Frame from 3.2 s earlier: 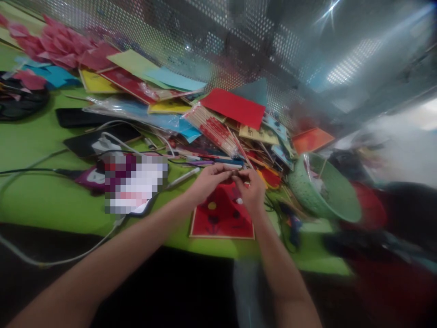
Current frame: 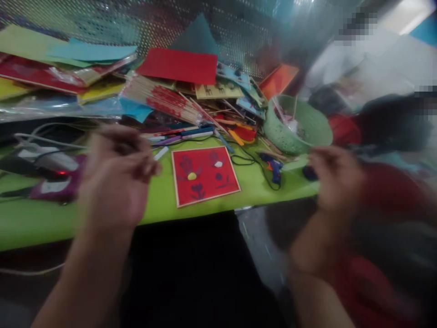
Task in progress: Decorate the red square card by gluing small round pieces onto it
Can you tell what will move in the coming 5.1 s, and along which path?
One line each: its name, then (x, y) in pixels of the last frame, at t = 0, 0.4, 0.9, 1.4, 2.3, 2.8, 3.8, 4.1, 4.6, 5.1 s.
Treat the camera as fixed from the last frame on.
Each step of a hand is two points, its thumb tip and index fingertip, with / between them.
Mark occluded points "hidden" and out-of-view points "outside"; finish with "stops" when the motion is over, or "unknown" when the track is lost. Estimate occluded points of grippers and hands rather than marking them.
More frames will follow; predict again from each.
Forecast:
blue hot glue gun: (272, 166) (275, 163) (275, 161) (263, 157) (232, 161) (229, 161) stops

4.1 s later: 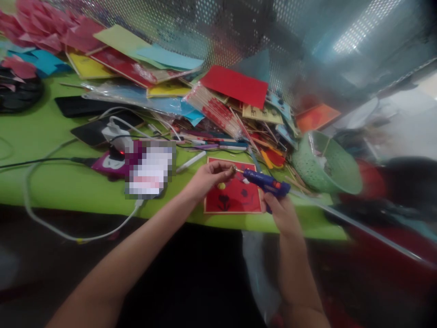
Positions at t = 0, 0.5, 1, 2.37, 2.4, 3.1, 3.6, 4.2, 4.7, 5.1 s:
blue hot glue gun: (268, 184) (268, 184) (267, 182) (268, 183) (268, 183) (309, 191) (306, 196) stops
small brown round piece: (233, 170) (232, 170) (232, 170) (232, 168) (232, 168) (241, 174) (249, 191) (246, 193) stops
left hand: (234, 172)/(233, 169) (233, 171)/(232, 167) (233, 171)/(232, 167) (233, 170)/(231, 166) (233, 170)/(231, 166) (245, 179)/(244, 172) (251, 193)/(253, 193) (250, 196)/(249, 196) (247, 194)/(245, 194) (247, 194)/(245, 194)
right hand: (264, 190)/(264, 207) (264, 191)/(263, 208) (263, 191)/(263, 207) (264, 191)/(263, 207) (264, 191)/(262, 206) (319, 198)/(294, 205) (316, 204)/(292, 208) stops

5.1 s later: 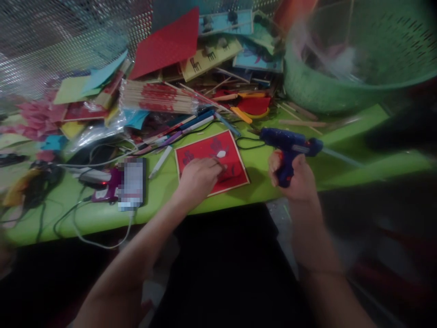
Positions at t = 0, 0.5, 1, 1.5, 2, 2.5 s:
blue hot glue gun: (290, 145) (290, 144) (290, 145) (306, 139) (313, 135) (302, 141)
left hand: (222, 171)/(223, 171) (215, 174)/(220, 168) (216, 171)/(221, 172) (190, 144)/(193, 135) (183, 144)/(186, 140) (182, 150)/(188, 147)
right hand: (301, 153)/(276, 168) (302, 153)/(276, 168) (303, 153)/(277, 167) (320, 146)/(285, 152) (311, 139)/(301, 158) (309, 140)/(317, 160)

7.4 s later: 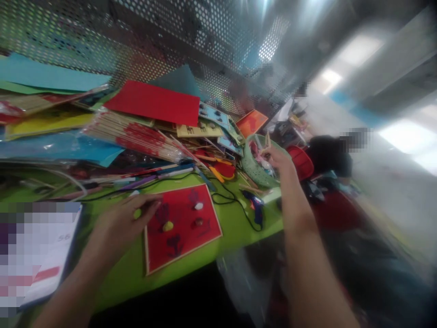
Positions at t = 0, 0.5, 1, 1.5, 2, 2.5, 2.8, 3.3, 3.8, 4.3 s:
small pale grey round piece: hidden (182, 163) (163, 174) (151, 190) (151, 190) (151, 190) (151, 190) (151, 190) hidden hidden
left hand: (157, 202)/(159, 197) (142, 196)/(148, 191) (132, 195)/(140, 189) (124, 192)/(130, 187) (125, 192)/(133, 187) (123, 192)/(132, 188) (123, 191)/(132, 187) (138, 194)/(146, 190) (155, 190)/(159, 186) (152, 183)/(151, 185)

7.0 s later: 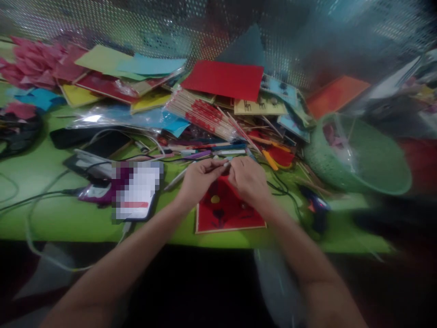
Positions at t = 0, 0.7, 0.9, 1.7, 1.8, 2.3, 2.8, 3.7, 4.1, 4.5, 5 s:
right hand: (231, 167)/(230, 171) (228, 168)/(228, 171) (229, 166)/(229, 170) (228, 168)/(230, 169) (229, 168)/(231, 170) (228, 167)/(229, 170) (228, 168)/(230, 170) (229, 169)/(230, 170) (226, 167)/(227, 170) (227, 168)/(227, 169) (222, 169)/(226, 171)

